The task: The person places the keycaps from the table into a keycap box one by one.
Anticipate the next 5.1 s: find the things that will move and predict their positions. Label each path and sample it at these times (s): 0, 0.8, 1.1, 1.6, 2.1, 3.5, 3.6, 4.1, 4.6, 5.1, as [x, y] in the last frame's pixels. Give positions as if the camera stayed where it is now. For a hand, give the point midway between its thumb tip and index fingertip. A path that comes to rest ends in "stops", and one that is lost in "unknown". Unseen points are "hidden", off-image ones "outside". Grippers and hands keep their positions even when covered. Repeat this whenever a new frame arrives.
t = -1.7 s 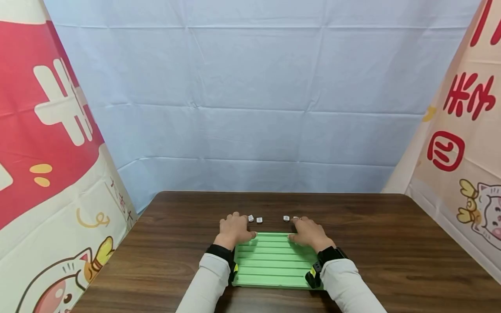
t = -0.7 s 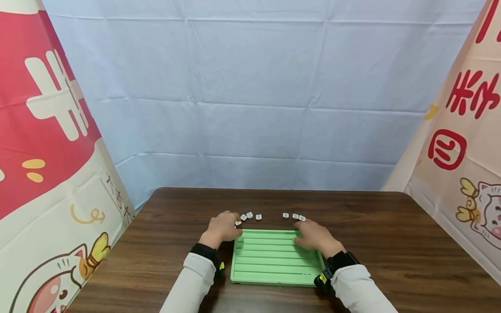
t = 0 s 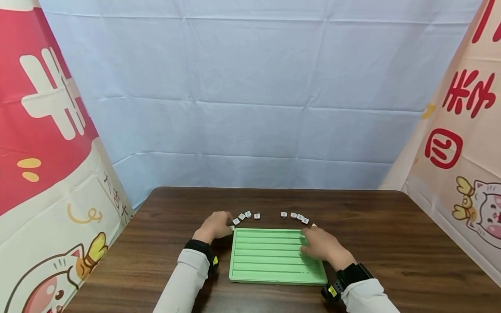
small white keycap: [233, 228] [233, 228] [233, 228] [233, 228] [232, 227] [233, 217] [233, 217] [232, 220] stops
right hand: [307, 241] [322, 259] [328, 266] [331, 270] stops

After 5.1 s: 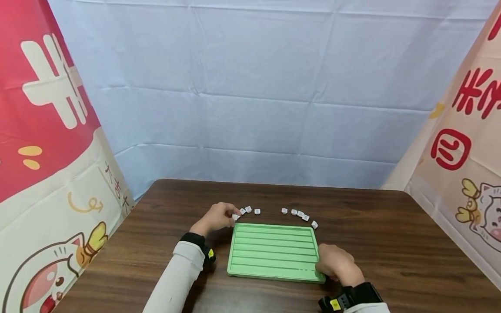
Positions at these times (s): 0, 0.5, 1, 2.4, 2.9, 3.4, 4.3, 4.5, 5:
small white keycap: [235, 217] [232, 217] [234, 224] [238, 239] stops
left hand: [242, 218] [239, 218] [240, 226] [244, 241] [245, 241] [245, 240] [248, 229] stops

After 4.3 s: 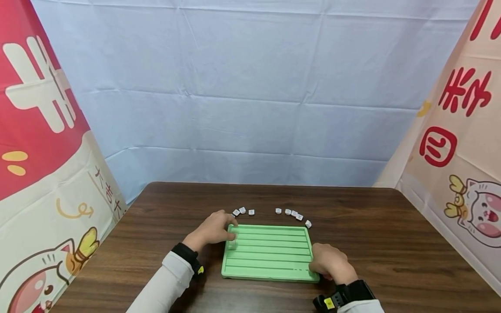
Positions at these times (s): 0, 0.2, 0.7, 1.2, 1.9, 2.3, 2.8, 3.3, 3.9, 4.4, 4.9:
left hand: [243, 230] [243, 227] [243, 226] [245, 221] [245, 218] [243, 219] [239, 219] [238, 219] [239, 218] [240, 211] [241, 212]

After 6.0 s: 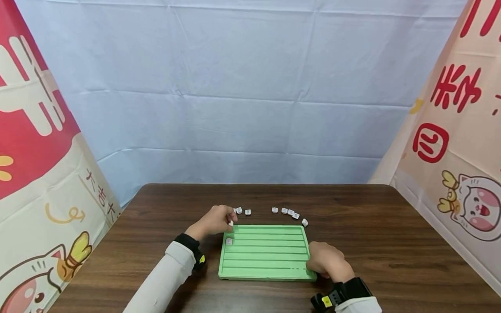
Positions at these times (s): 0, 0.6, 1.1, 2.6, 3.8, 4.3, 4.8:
small white keycap: [231, 223] [236, 228] [237, 229] [239, 236] [236, 241] stops
left hand: [240, 225] [244, 229] [246, 232] [246, 237] [244, 242] [244, 241] [246, 239]

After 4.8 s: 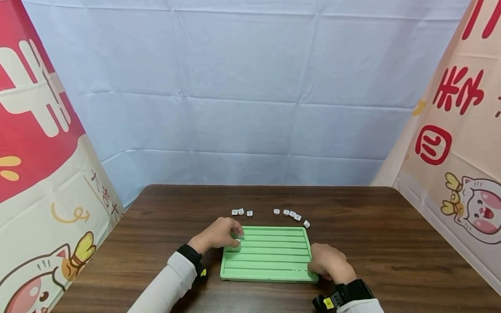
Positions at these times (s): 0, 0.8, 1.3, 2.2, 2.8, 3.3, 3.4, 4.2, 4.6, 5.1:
small white keycap: [234, 212] [234, 212] [234, 212] [234, 212] [235, 212] [231, 214] [231, 214] [228, 209] [225, 204] [226, 201]
left hand: [247, 240] [245, 228] [243, 221] [242, 213] [243, 215] [239, 217] [238, 217] [237, 211] [234, 206] [235, 202]

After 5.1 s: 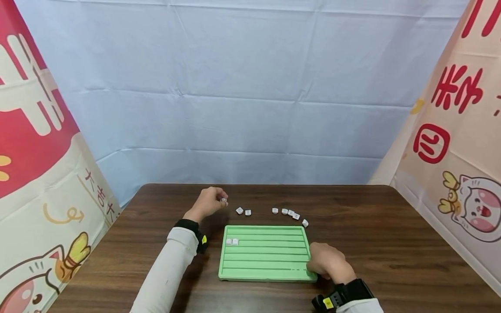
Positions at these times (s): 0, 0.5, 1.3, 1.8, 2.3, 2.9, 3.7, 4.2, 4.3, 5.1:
small white keycap: [224, 201] [228, 208] [228, 218] [229, 222] [232, 224] [232, 224] [236, 224] [237, 224] [237, 224] [239, 231]
left hand: [233, 202] [234, 208] [235, 220] [235, 225] [239, 226] [241, 226] [243, 227] [243, 226] [244, 226] [247, 233]

